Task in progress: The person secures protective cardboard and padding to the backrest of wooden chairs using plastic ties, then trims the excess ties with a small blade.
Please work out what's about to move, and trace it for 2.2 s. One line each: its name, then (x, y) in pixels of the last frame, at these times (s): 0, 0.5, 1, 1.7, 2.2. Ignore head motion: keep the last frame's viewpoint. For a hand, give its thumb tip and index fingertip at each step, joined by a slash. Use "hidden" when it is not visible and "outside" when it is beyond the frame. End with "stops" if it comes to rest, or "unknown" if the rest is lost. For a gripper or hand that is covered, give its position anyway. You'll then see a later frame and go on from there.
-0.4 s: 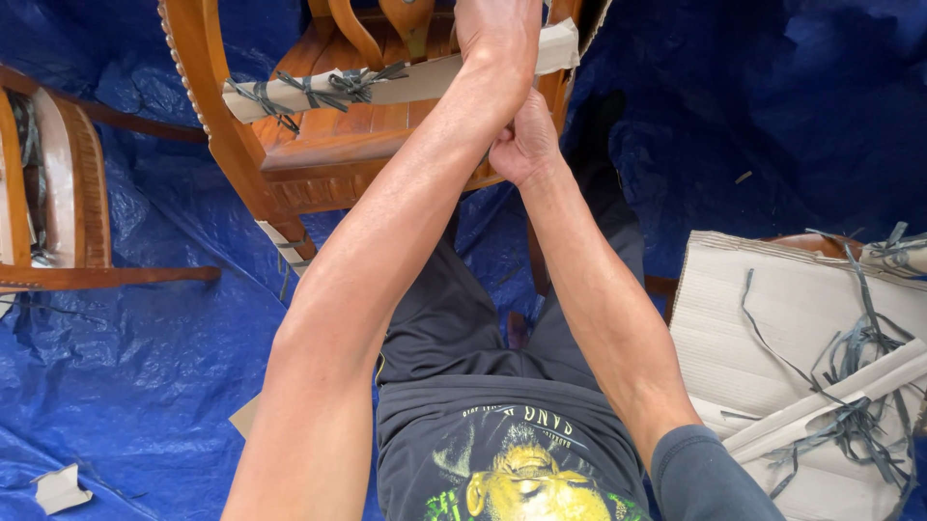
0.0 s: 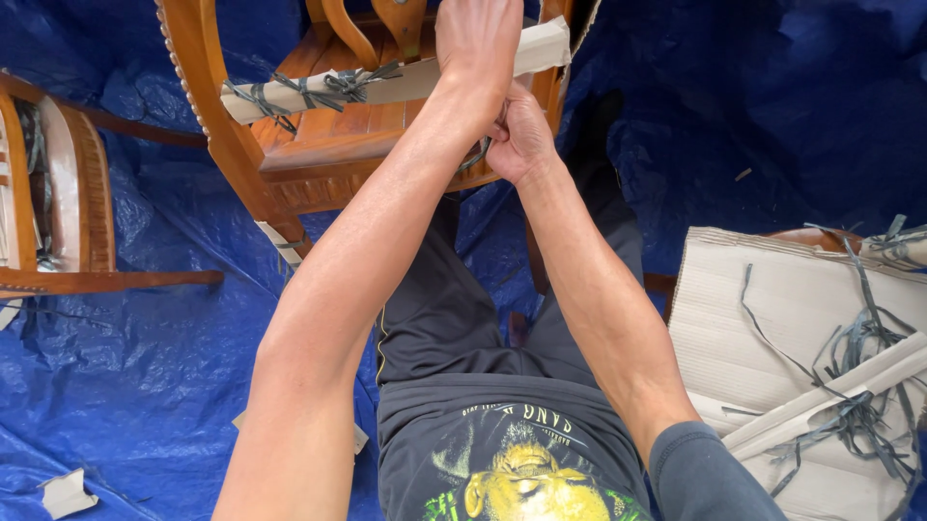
dark grey plastic tie: (479, 149) (495, 119) (486, 116) (497, 94) (538, 112)
left hand: (485, 18)/(492, 20) (480, 45)/(475, 35) (466, 74)/(468, 59) (480, 80)/(480, 66) (502, 101)/(505, 77)
right hand: (491, 71)/(485, 80) (491, 62)/(485, 77) (474, 99)/(467, 110) outside/(509, 13) outside

